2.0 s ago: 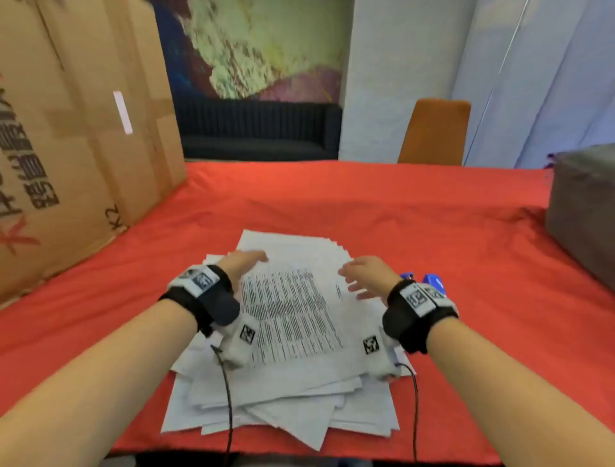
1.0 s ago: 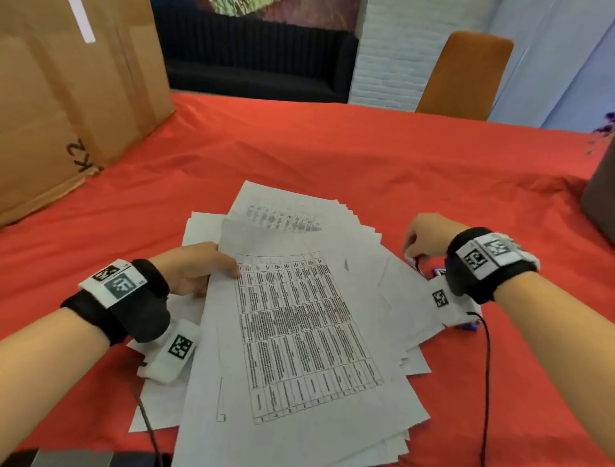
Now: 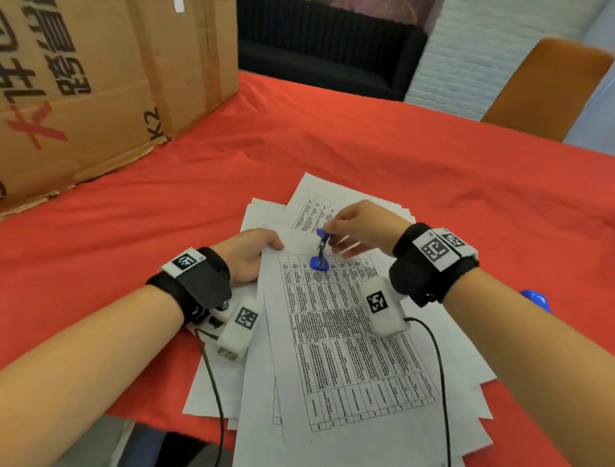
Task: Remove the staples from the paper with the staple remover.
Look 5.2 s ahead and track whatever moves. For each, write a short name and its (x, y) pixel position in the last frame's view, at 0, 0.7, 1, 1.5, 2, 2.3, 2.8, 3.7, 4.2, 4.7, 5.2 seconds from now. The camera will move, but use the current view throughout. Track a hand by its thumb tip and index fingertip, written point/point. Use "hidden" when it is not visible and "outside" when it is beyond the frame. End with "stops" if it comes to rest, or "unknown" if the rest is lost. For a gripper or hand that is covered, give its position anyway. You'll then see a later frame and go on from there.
printed paper set: (346, 337) (348, 340) (345, 346) (346, 343) (345, 339) (346, 337) (347, 337) (334, 343) (330, 346) (326, 346) (322, 347)
small blue staple remover: (321, 251) (321, 273) (316, 280) (334, 254) (329, 258) (318, 261) (318, 241) (299, 257) (292, 248) (305, 240) (319, 223)
left hand: (278, 252)/(294, 246) (281, 256)/(300, 246) (280, 259)/(302, 247) (278, 260)/(299, 250) (277, 260)/(300, 250) (277, 260)/(299, 249) (272, 262)/(300, 246) (270, 256)/(293, 240) (290, 261)/(292, 244) (286, 264)/(290, 245) (269, 208)/(270, 199)
right hand: (326, 229)/(329, 238) (326, 302)/(305, 243) (309, 298)/(303, 262) (324, 259)/(320, 234) (340, 286)/(314, 238) (317, 290)/(308, 243) (319, 254)/(315, 240) (305, 248)/(302, 247) (295, 257)/(289, 244) (304, 254)/(302, 242) (316, 237)/(319, 230)

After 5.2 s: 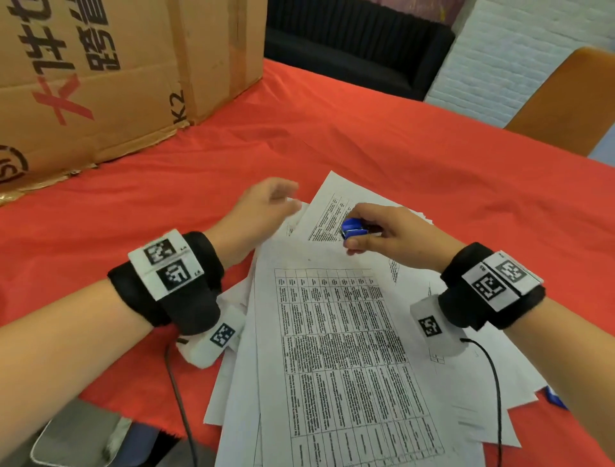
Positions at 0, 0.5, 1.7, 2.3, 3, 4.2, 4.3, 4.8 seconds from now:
small blue staple remover: (357, 229) (348, 234) (333, 260) (346, 245) (338, 233) (367, 241) (378, 239) (408, 239)
left hand: (299, 206)/(299, 197) (311, 239)/(311, 243) (332, 268)/(308, 258) (329, 264)/(305, 255) (331, 236)/(344, 248) (123, 421)/(99, 436) (244, 300)/(249, 293) (297, 272)/(299, 244)
right hand: (347, 242)/(350, 234) (345, 244)/(342, 227) (332, 257)/(334, 255) (341, 261)/(339, 247) (331, 249)/(330, 237) (389, 230)/(369, 238) (399, 228)/(371, 237) (405, 230)/(400, 243)

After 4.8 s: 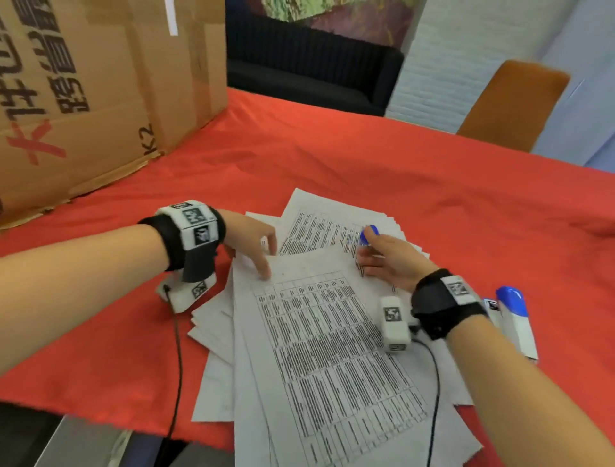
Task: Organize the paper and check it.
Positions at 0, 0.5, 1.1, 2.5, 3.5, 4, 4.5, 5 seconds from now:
printed paper set: (332, 356) (304, 281) (339, 135) (324, 185) (353, 123) (357, 119) (354, 116) (340, 160)
small blue staple remover: (368, 236) (447, 253) stops
left hand: (270, 277)/(271, 252) (271, 187)/(275, 173) (270, 54)/(281, 72) (259, 124)/(268, 137) (289, 38)/outside (297, 72)/(303, 46) (277, 137)/(289, 141) (305, 78)/outside
right hand: (365, 229)/(363, 241) (413, 232)/(443, 227) (398, 113)/(387, 114) (378, 170)/(396, 183) (414, 67)/(414, 47) (401, 118)/(402, 105) (372, 155)/(367, 144) (405, 109)/(470, 36)

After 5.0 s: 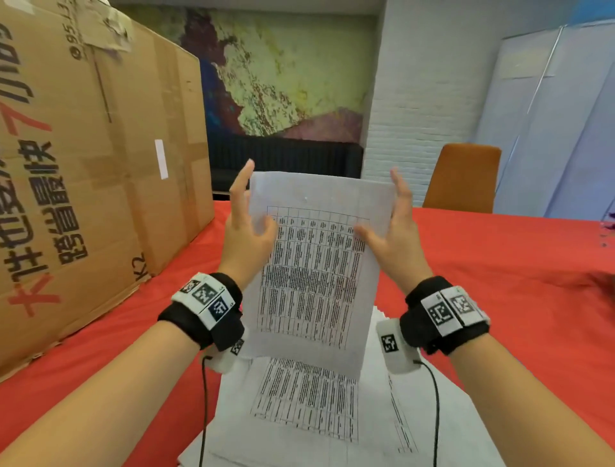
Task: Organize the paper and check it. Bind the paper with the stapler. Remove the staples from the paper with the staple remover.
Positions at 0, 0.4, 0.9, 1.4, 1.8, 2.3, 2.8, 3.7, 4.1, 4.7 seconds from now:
printed paper set: (310, 272) (314, 281) (323, 391) (316, 412) (309, 407) (312, 406) (305, 416) (133, 386) (141, 387) (141, 387)
blue and white stapler: (503, 400) (503, 400) (517, 421) (406, 296) (343, 257) (345, 258) (304, 276) (486, 371) (499, 411) (499, 411)
left hand: (270, 217)/(254, 162) (264, 204)/(261, 172) (278, 275)/(275, 289) (301, 295)/(296, 308) (295, 294)/(302, 302) (311, 285)/(307, 267) (312, 284)/(316, 278) (137, 295)/(138, 286) (284, 330)/(267, 328) (290, 307)/(289, 309)
right hand: (355, 226)/(389, 172) (373, 195)/(365, 186) (496, 400)/(508, 390) (400, 265)/(396, 285) (355, 239)/(358, 233) (351, 211)/(358, 219) (315, 200)/(321, 222) (468, 336)/(488, 341) (365, 325)/(376, 328) (369, 315)/(388, 322)

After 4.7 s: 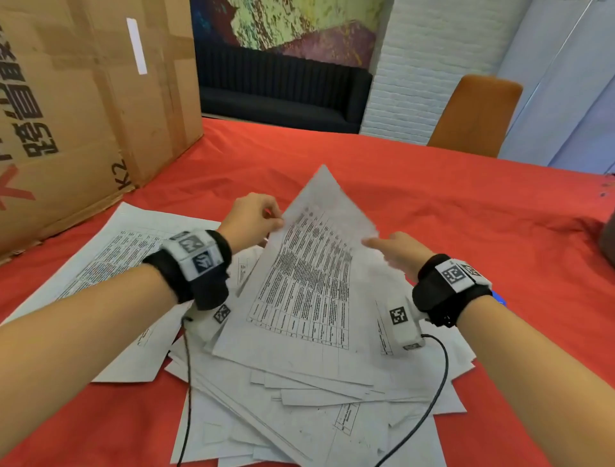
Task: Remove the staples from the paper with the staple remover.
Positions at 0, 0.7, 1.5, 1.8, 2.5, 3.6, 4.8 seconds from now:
printed paper set: (303, 279) (303, 338) (324, 353) (328, 356) (324, 359) (325, 364) (327, 366)
small blue staple remover: (420, 262) (420, 262) (383, 225) (308, 258) (295, 277) (290, 278) (318, 236)
left hand: (283, 222)/(282, 224) (261, 246)/(267, 251) (265, 280)/(288, 272) (262, 282)/(286, 275) (270, 274)/(289, 272) (282, 288)/(286, 281) (287, 225)/(282, 221)
right hand: (361, 238)/(379, 247) (410, 240)/(420, 250) (374, 233)/(374, 224) (311, 270)/(299, 252) (303, 268)/(301, 271) (298, 276)/(292, 273) (316, 246)/(311, 243)

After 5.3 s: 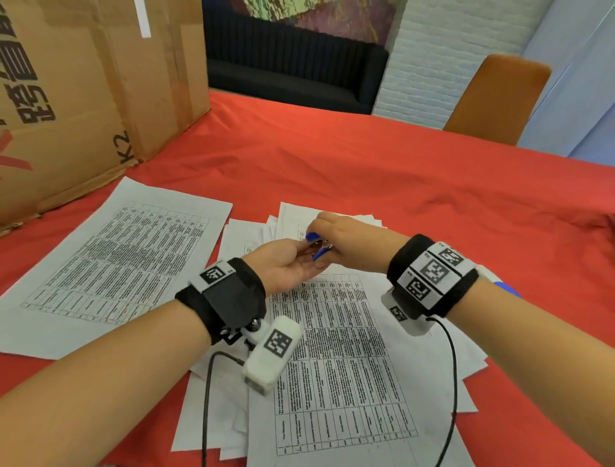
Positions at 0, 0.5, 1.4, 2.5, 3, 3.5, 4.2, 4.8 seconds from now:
small blue staple remover: (319, 246) (328, 261) (332, 255) (322, 245) (331, 242) (330, 243) (355, 238) (352, 236)
left hand: (313, 246)/(326, 246) (319, 271)/(304, 263) (326, 274)/(307, 261) (308, 252)/(325, 256) (109, 375)/(79, 401) outside/(50, 450) (319, 254)/(305, 245) (295, 279)/(307, 275)
right hand: (318, 258)/(308, 236) (332, 273)/(322, 256) (328, 269)/(321, 254) (314, 258)/(310, 243) (335, 229)/(328, 239) (346, 229)/(328, 237) (371, 224)/(346, 232) (362, 226)/(346, 231)

